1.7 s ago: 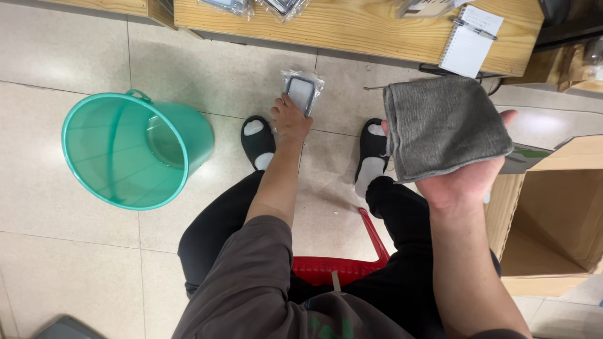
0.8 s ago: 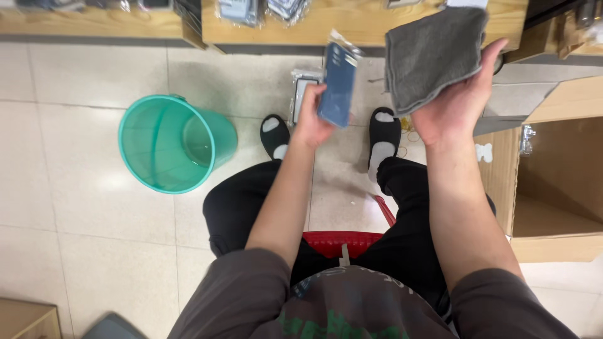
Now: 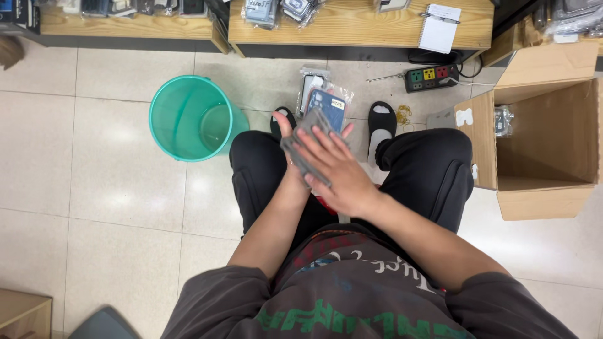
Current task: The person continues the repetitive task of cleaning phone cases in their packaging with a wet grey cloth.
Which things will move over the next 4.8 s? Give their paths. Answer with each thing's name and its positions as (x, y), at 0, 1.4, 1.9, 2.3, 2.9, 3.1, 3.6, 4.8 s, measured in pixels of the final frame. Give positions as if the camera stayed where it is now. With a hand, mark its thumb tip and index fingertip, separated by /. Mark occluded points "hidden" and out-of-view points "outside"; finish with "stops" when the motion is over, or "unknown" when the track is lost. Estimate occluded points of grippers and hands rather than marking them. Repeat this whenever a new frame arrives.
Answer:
grey cloth: (311, 146) (338, 99) (328, 110) (335, 87) (391, 99) (409, 88) (331, 168) (343, 107)
blue phone case in clear plastic bag: (324, 118) (327, 137) (323, 132) (329, 140) (345, 147) (344, 140) (316, 124) (337, 130)
left hand: (277, 119)/(338, 111) (298, 108)/(334, 98) (290, 103)/(330, 93) (316, 113)/(338, 103) (345, 145)/(357, 127) (339, 128)/(356, 106) (308, 97)/(321, 88) (308, 109)/(344, 105)
right hand: (307, 183)/(297, 151) (332, 122)/(336, 88) (315, 143)/(317, 109) (332, 101)/(336, 77) (402, 87)/(393, 104) (416, 94)/(423, 76) (346, 189)/(324, 174) (333, 133)/(333, 101)

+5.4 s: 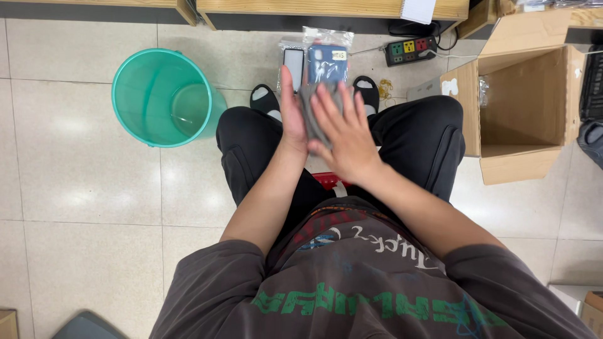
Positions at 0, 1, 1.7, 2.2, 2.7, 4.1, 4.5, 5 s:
grey cloth: (325, 113) (331, 68) (394, 44) (345, 122) (325, 106) (342, 77) (322, 122) (342, 67)
blue phone case in clear plastic bag: (326, 83) (332, 81) (341, 87) (304, 75) (297, 70) (337, 113) (318, 91) (339, 107)
left hand: (286, 74)/(330, 58) (291, 68)/(331, 52) (333, 76)/(333, 57) (292, 66)/(292, 54) (284, 62)/(288, 49) (339, 87)/(352, 90) (292, 74)/(318, 60) (324, 81)/(336, 72)
right hand: (308, 149)/(314, 103) (311, 97)/(307, 62) (416, 18)/(382, 16) (347, 122)/(340, 115) (334, 129)/(322, 103) (353, 97)/(346, 65) (329, 147)/(317, 113) (346, 89)/(347, 53)

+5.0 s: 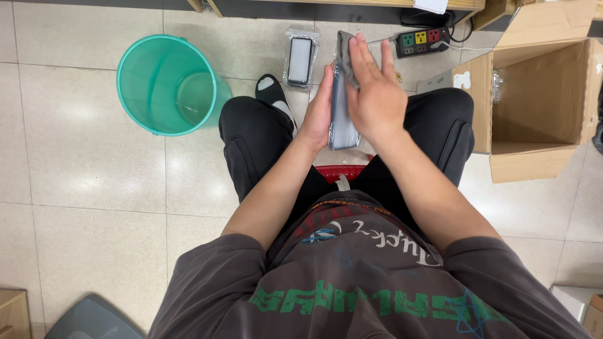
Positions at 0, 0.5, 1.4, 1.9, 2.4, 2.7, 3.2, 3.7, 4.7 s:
grey cloth: (349, 58) (353, 58) (319, 74) (316, 95) (333, 84) (339, 85) (323, 121) (333, 63) (328, 63)
blue phone case in clear plastic bag: (344, 100) (341, 99) (335, 90) (322, 82) stops
left hand: (329, 72)/(342, 64) (308, 63)/(337, 42) (292, 64)/(330, 41) (275, 65)/(328, 46) (289, 59)/(322, 38) (289, 54)/(323, 35) (285, 55)/(322, 36) (303, 63)/(336, 51) (294, 62)/(326, 48)
right hand: (352, 81)/(354, 43) (352, 80)/(357, 49) (319, 101)/(307, 66) (314, 119)/(301, 88) (336, 106)/(318, 65) (353, 105)/(318, 78) (344, 149)/(314, 122) (352, 101)/(325, 63) (317, 93)/(315, 52)

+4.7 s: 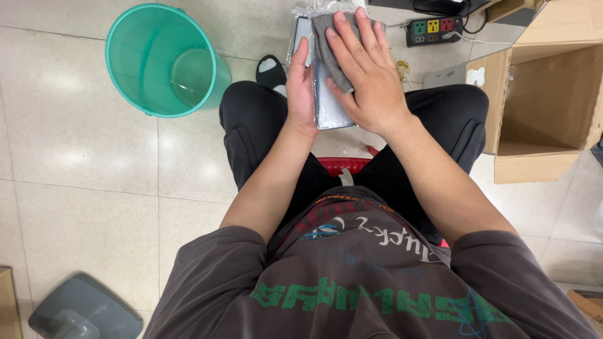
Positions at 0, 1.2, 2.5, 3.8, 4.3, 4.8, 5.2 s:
grey cloth: (343, 49) (329, 88) (334, 90) (348, 35) (325, 83) (361, 7) (445, 30)
blue phone case in clear plastic bag: (335, 75) (328, 66) (338, 66) (345, 68) (328, 43) (364, 76) (380, 75)
left hand: (307, 46)/(343, 32) (301, 53)/(344, 38) (325, 61)/(330, 65) (318, 50)/(356, 41) (280, 43)/(346, 28) (363, 71)/(368, 56) (372, 70)/(372, 48)
right hand: (328, 81)/(331, 36) (314, 119)/(314, 78) (344, 120)/(343, 57) (331, 44)/(339, 1) (313, 116)/(310, 76) outside/(368, 11) (465, 3)/outside

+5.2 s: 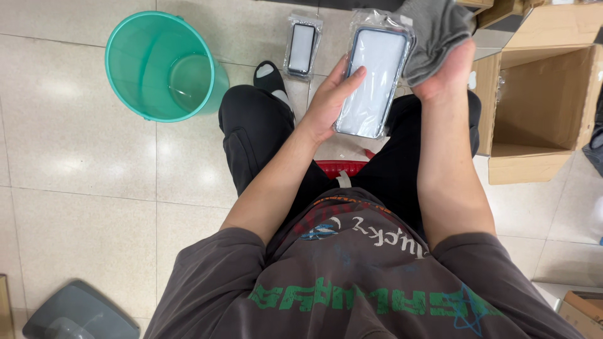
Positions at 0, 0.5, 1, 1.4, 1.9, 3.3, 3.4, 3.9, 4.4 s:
grey cloth: (433, 36) (356, 61) (408, 60) (316, 115) (340, 38) (406, 103) (360, 116) (350, 68) (391, 92)
blue phone case in clear plastic bag: (372, 80) (337, 72) (341, 78) (324, 72) (345, 90) (339, 89) (335, 86) (344, 105) (352, 92)
left hand: (364, 75)/(364, 54) (332, 61)/(331, 50) (334, 57)/(341, 59) (317, 59)/(335, 63) (340, 66)/(345, 61) (317, 56)/(358, 90) (324, 56)/(349, 89) (352, 76)/(359, 89) (351, 70)/(342, 43)
right hand: (452, 11)/(427, 3) (354, 76)/(366, 44) (418, 60)/(420, 23) (326, 146)/(316, 120) (349, 58)/(344, 30) (418, 116)/(420, 80) (377, 146)/(378, 108) (356, 86)/(349, 66) (401, 74)/(392, 83)

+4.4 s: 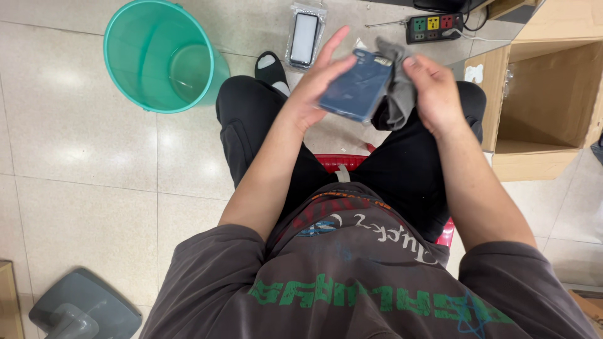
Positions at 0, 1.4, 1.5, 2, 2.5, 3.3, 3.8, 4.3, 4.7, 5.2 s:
grey cloth: (398, 85) (403, 86) (414, 56) (327, 93) (341, 33) (338, 32) (407, 26) (331, 68) (312, 74) (420, 18)
blue phone case in clear plastic bag: (358, 85) (361, 60) (366, 66) (339, 56) (332, 65) (347, 76) (359, 68) (307, 33) (292, 34) (306, 39)
left hand: (357, 62)/(349, 33) (327, 47)/(366, 43) (325, 46)/(376, 45) (273, 53)/(359, 43) (277, 47)/(342, 33) (314, 50)/(372, 53) (357, 80)/(372, 35) (293, 33)/(325, 13) (269, 31)/(302, 4) (297, 39)/(306, 38)
right hand: (408, 66)/(400, 75) (421, 88)/(403, 75) (427, 59)/(426, 15) (319, 139)/(310, 112) (324, 71)/(325, 25) (354, 20)/outside outside/(410, 24) (328, 96)/(325, 65) (317, 96)/(318, 65) outside

